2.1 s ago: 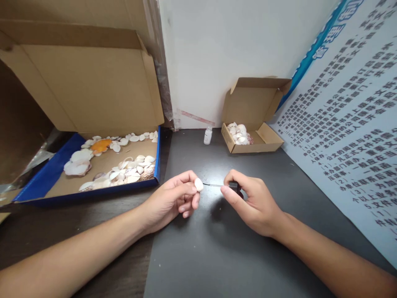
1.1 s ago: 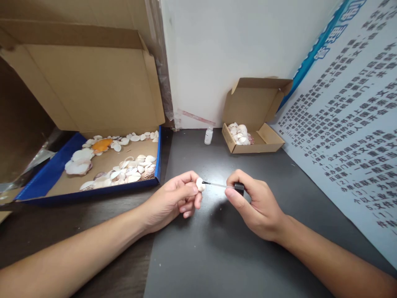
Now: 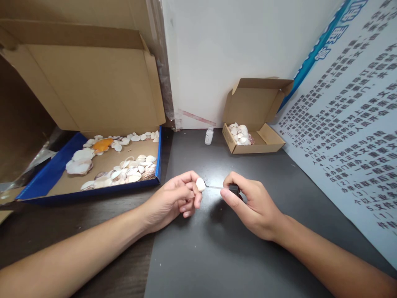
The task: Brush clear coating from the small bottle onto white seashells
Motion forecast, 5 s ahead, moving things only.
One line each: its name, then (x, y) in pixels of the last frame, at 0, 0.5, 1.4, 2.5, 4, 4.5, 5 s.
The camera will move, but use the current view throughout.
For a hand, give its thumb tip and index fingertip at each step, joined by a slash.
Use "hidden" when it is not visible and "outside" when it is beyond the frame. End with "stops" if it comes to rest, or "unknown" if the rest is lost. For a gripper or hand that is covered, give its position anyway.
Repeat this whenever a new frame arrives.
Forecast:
left hand: (200, 197)/(199, 189) (204, 190)/(198, 189) (204, 186)/(197, 192) (196, 195)/(198, 191) (195, 195)/(199, 186) (198, 192)/(198, 186) (202, 186)/(201, 186)

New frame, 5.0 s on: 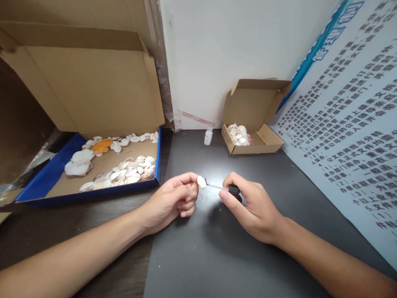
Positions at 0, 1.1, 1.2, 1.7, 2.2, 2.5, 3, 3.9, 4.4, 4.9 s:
small white seashell: (202, 182) (201, 182) (201, 182) (202, 184) (201, 184) (199, 185) (199, 188) (204, 192) stops
left hand: (201, 187)/(200, 187) (200, 195)/(200, 190) (200, 194)/(200, 189) (203, 188)/(201, 189) (205, 190)/(200, 190) (203, 188)/(198, 191) (202, 190)/(196, 193) (209, 196)/(201, 200) (209, 196)/(200, 199) (205, 196)/(199, 196)
right hand: (220, 192)/(228, 199) (219, 194)/(229, 200) (220, 193)/(229, 199) (220, 193)/(230, 200) (219, 196)/(229, 202) (221, 195)/(230, 201) (222, 191)/(231, 200) (226, 185)/(236, 197) (222, 190)/(232, 199) (225, 187)/(233, 197)

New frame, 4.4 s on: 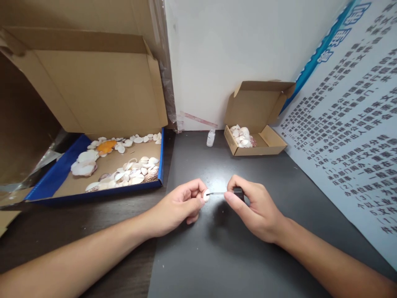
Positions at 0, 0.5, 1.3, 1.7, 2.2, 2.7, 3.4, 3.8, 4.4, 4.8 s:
left hand: (212, 198)/(203, 201) (208, 198)/(202, 198) (205, 191)/(200, 193) (211, 197)/(203, 200) (211, 197)/(203, 199) (212, 196)/(204, 199) (211, 195)/(204, 201) stops

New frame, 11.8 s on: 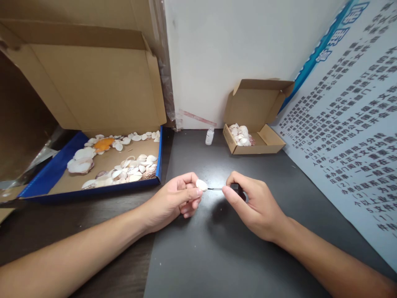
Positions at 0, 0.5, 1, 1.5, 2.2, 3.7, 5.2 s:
small white seashell: (202, 185) (204, 187) (205, 188) (205, 188) (204, 186) (207, 195) (206, 196)
left hand: (208, 190)/(199, 192) (209, 193)/(204, 192) (209, 191)/(205, 194) (210, 192)/(202, 193) (208, 191)/(203, 191) (213, 200)/(204, 200) (213, 201)/(203, 203)

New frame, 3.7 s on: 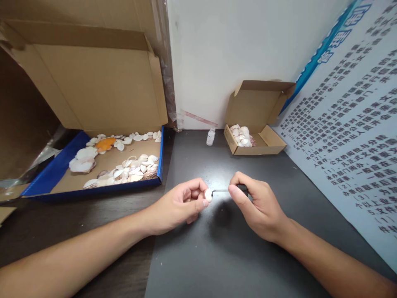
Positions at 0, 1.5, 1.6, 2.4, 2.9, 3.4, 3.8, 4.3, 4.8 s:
thin brush with black cap handle: (230, 190) (230, 189) (230, 190) (229, 196) (230, 194) (228, 192) (227, 193) (226, 198) (226, 189)
right hand: (227, 186)/(236, 200) (230, 185)/(239, 199) (229, 186)/(239, 200) (227, 191)/(240, 205) (228, 189)/(238, 204) (227, 187)/(236, 201) (228, 194)/(237, 205) (228, 201)/(235, 208) (229, 193)/(235, 199)

